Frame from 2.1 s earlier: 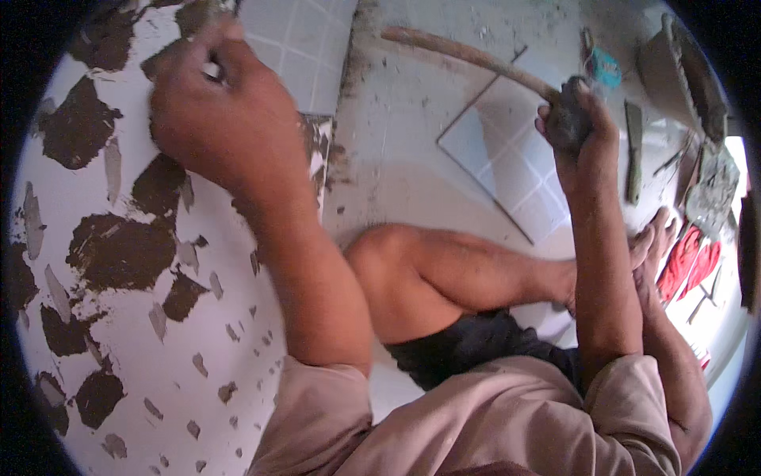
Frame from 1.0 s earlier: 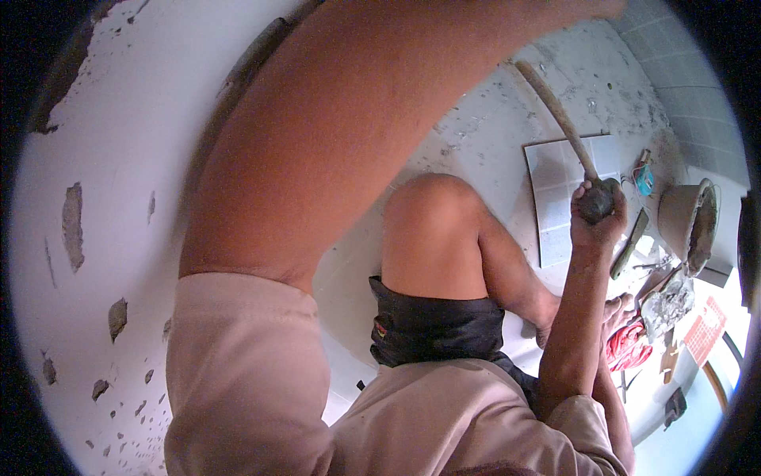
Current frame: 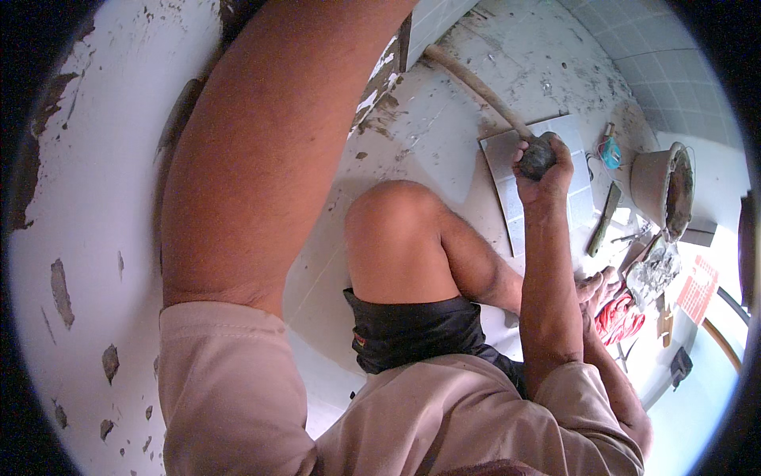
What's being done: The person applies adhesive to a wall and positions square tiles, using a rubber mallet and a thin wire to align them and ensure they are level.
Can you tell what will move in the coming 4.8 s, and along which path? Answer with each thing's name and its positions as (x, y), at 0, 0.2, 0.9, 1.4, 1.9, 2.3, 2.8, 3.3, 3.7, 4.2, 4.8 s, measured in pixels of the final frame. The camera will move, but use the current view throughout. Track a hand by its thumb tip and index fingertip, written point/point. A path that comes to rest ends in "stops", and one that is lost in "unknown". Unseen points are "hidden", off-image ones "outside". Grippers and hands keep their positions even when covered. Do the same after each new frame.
rubber mallet with wooden handle: (509, 117) (509, 116) (528, 127) (515, 111) (532, 109) (531, 107) (546, 88) (541, 83) (570, 123) (600, 149) (576, 157)
left hand: outside outside outside outside outside outside outside outside outside (407, 90)/(410, 91) (433, 72)/(433, 76)
right hand: (552, 137)/(544, 135) (554, 139)/(545, 136) (570, 151)/(561, 147) (558, 131)/(547, 126) (576, 136)/(569, 133) (573, 134)/(565, 131) (592, 121)/(582, 115) (590, 119)/(579, 114) (614, 157)/(603, 149) (583, 186)/(612, 166) (560, 191)/(569, 164)

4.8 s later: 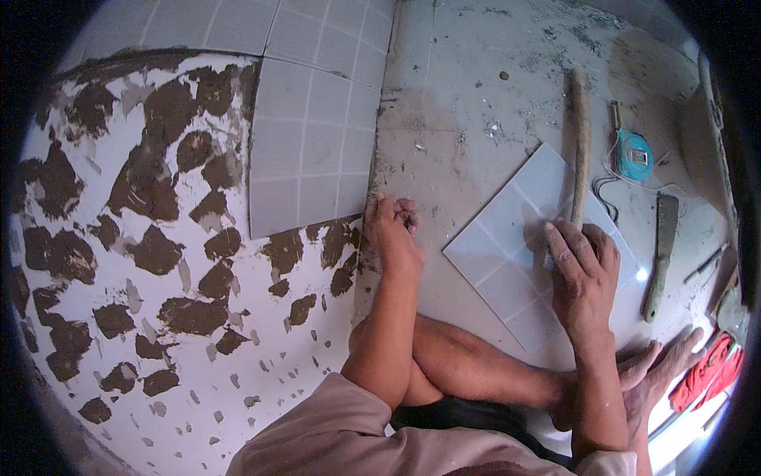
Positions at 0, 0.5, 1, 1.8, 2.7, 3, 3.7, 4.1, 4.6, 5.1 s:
rubber mallet with wooden handle: (579, 196) (581, 197) (597, 179) stops
left hand: (384, 196)/(391, 195) (373, 196)/(380, 200) (371, 205)/(385, 204) (337, 229)/(380, 216) (329, 232)/(368, 221) (330, 231)/(369, 220) (332, 229)/(371, 217) (378, 218)/(384, 220) (419, 209)/(424, 215) (403, 212)/(410, 217)
right hand: (563, 263)/(554, 227) (550, 271)/(558, 224) (520, 214)/(515, 193) (393, 89)/(386, 83) (400, 91)/(390, 86) (399, 88)/(389, 86) (395, 86)/(391, 84) (436, 64)/(441, 62) (458, 198)/(462, 189) (467, 210)/(468, 200)

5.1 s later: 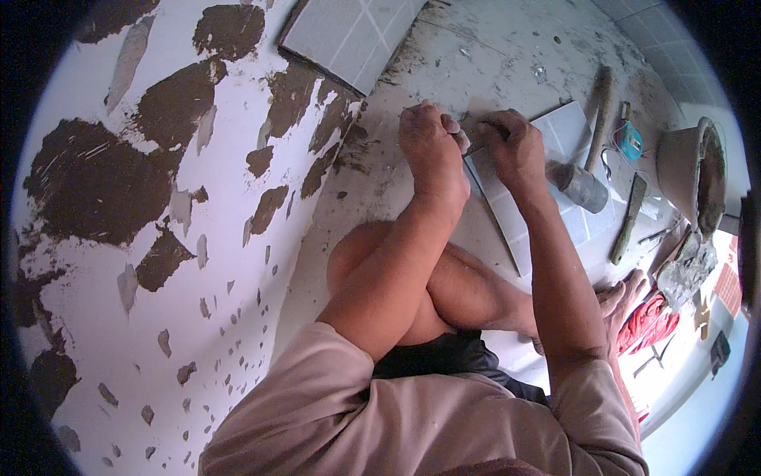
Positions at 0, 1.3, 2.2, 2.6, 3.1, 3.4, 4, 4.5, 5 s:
short bent piece of thin wire: hidden hidden hidden hidden hidden hidden (388, 79) (389, 80) (397, 116)
left hand: (432, 106)/(438, 114) (313, 55)/(317, 65) (304, 63)/(305, 74) (302, 65)/(305, 76) (306, 64)/(308, 74) (303, 64)/(307, 70) (300, 58)/(302, 66) stops
right hand: (488, 128)/(486, 120) (474, 131)/(480, 121) (415, 68)/(405, 43) (424, 78)/(398, 53) (435, 73)/(420, 55) (475, 86)/(463, 68) (402, 92)/(405, 85) (399, 92)/(401, 83) (402, 93)/(404, 76)

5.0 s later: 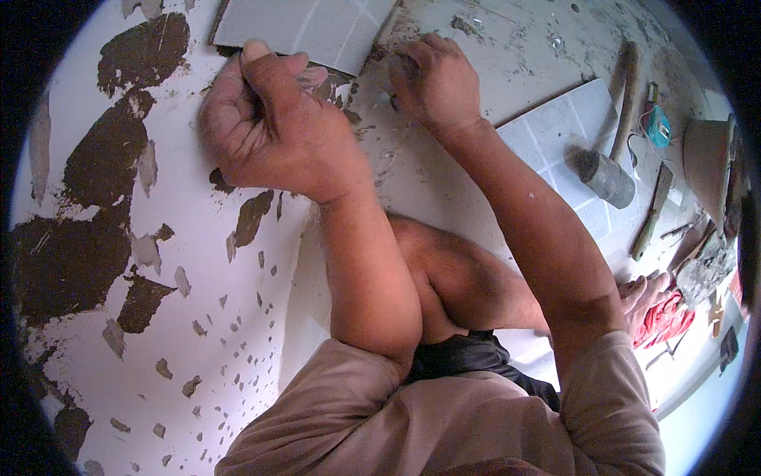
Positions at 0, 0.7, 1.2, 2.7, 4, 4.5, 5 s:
left hand: (251, 50)/(264, 53) (263, 47)/(270, 52) (252, 41)/(270, 49) (282, 44)/(278, 41) (272, 52)/(266, 48) (260, 43)/(269, 51) (261, 43)/(271, 50)
right hand: (399, 70)/(400, 51) (436, 67)/(441, 58) (482, 81)/(481, 71) (416, 92)/(410, 80) (391, 68)/(404, 58) (382, 67)/(398, 61) (378, 69)/(401, 64)

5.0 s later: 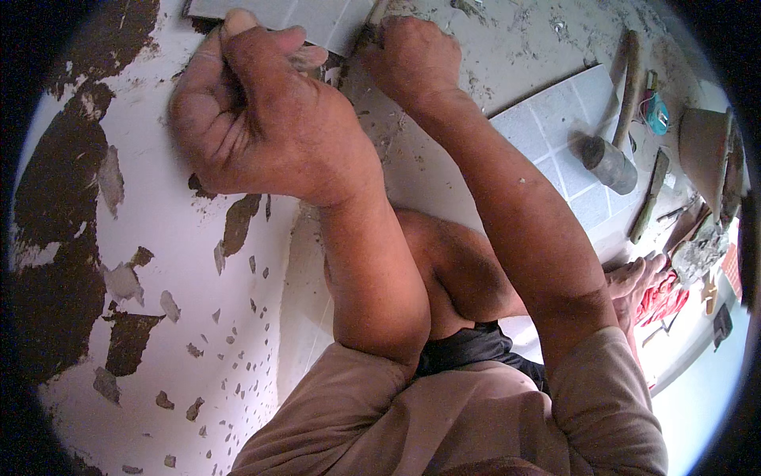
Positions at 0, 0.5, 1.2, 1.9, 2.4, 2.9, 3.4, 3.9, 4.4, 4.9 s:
left hand: (245, 16)/(256, 26) (251, 23)/(256, 24) (257, 30)/(254, 34) (247, 28)/(241, 30) (252, 25)/(247, 29) (264, 16)/(266, 28) (243, 50)/(247, 69) (238, 36)/(239, 51) (236, 30)/(243, 48) (233, 28)/(240, 43)
right hand: (369, 50)/(393, 45) (387, 25)/(392, 21) (380, 29)/(384, 24) (378, 38)/(384, 29) (374, 52)/(386, 47) (403, 52)/(409, 52) (464, 165)/(468, 154) (459, 174)/(460, 159) (412, 71)/(402, 60) (386, 68)/(380, 61)

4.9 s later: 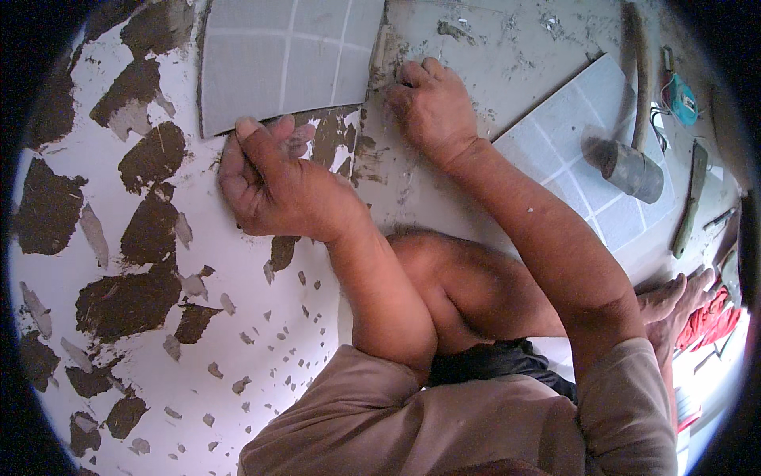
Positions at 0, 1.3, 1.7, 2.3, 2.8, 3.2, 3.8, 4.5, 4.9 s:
left hand: (239, 126)/(252, 127) (239, 122)/(249, 122) (239, 120)/(249, 121) (245, 118)/(250, 119) (249, 122)/(252, 120) (251, 120)/(249, 123) (237, 119)/(250, 121) (249, 120)/(251, 121) (252, 106)/(253, 111)
right hand: (398, 104)/(394, 98) (389, 97)/(390, 85) (389, 92)/(394, 82) (405, 84)/(397, 66) (392, 105)/(382, 85) (385, 102)/(381, 83) (383, 97)/(386, 83) (395, 87)/(395, 79) (422, 86)/(413, 74)

